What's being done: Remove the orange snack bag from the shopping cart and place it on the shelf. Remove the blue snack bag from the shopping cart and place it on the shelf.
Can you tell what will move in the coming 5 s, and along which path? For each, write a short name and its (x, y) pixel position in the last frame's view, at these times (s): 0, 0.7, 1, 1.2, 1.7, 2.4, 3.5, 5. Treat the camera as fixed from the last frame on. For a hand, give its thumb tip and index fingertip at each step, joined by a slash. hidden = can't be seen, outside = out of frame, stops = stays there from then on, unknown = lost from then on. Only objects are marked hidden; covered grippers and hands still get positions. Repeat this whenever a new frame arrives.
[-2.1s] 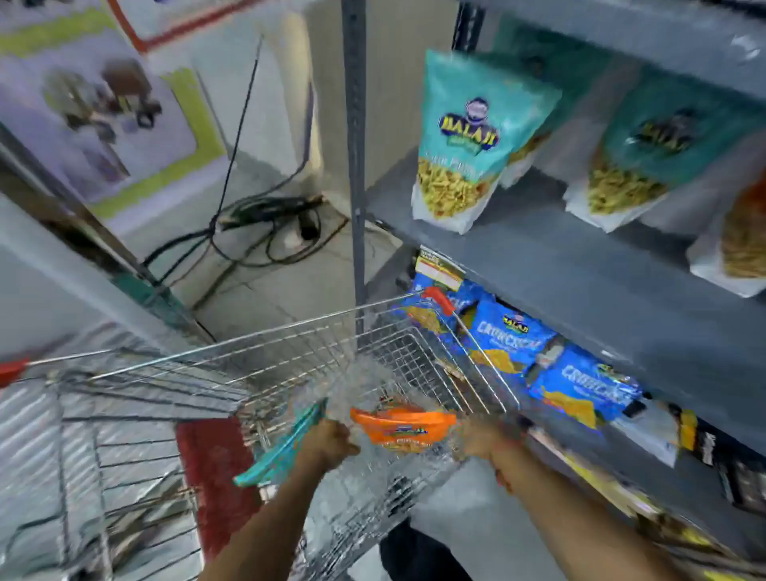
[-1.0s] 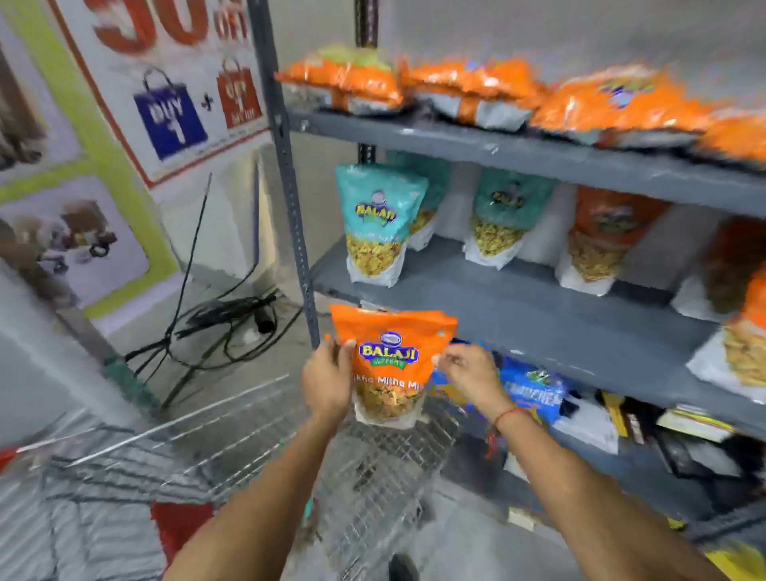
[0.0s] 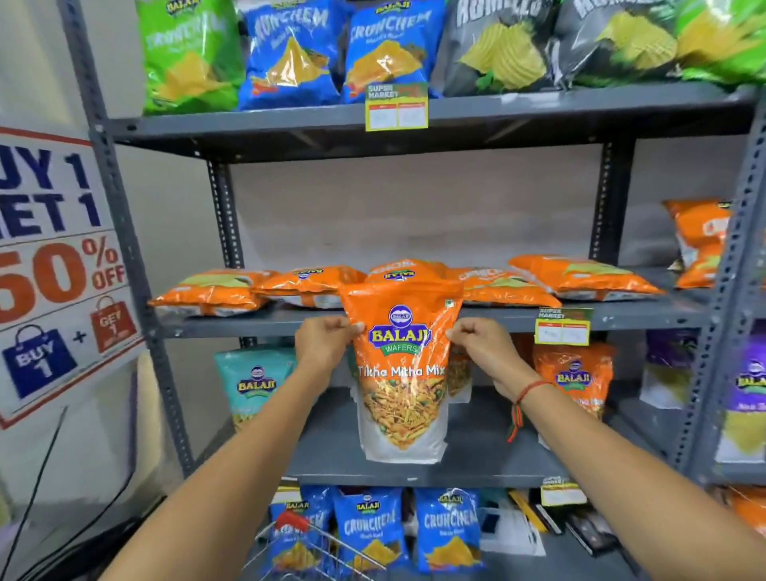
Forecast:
orange Balaji Tikha Mitha Mix bag: (402, 365) (462, 400) stops
teal Balaji Khatta Mitha Mix bag: outside outside outside outside outside outside (259, 432) (362, 390)
left hand: (364, 322)/(360, 333) (438, 374)/(436, 388) (442, 375)/(441, 381) (426, 376)/(419, 376) (174, 514)/(162, 526) outside (205, 398)/(213, 408) (334, 370)/(334, 374)
right hand: (447, 332)/(452, 347) (493, 379)/(497, 390) (491, 378)/(493, 386) (483, 365)/(496, 368) (270, 443)/(273, 429) outside (304, 387)/(326, 410) (387, 371)/(397, 387)

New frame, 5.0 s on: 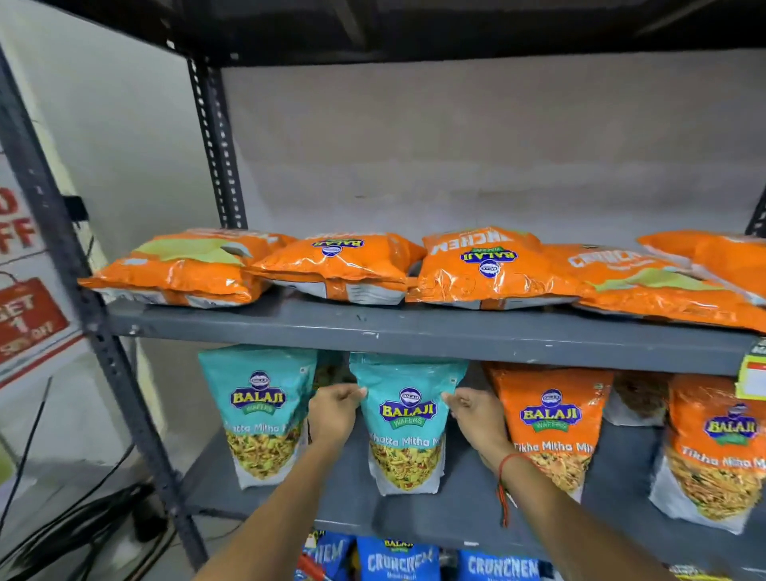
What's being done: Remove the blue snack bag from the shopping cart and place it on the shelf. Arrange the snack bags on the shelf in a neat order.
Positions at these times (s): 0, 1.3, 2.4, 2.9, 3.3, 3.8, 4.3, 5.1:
orange Balaji Tikha Mitha Mix bag: (718, 450) (718, 450) (718, 450) (718, 450) (718, 450) (718, 450) (684, 450) (679, 433)
left hand: (367, 388)/(366, 391) (380, 482)/(368, 460) (546, 504)/(516, 469) (539, 496)/(508, 471) (604, 495)/(574, 471) (717, 523)/(666, 481) (722, 514)/(672, 483) (583, 529)/(528, 486)
right hand: (444, 392)/(458, 417) (410, 487)/(420, 457) (584, 509)/(600, 474) (573, 503)/(572, 468) (657, 533)/(667, 490) outside (739, 524)/(735, 495) (648, 532)/(658, 498)

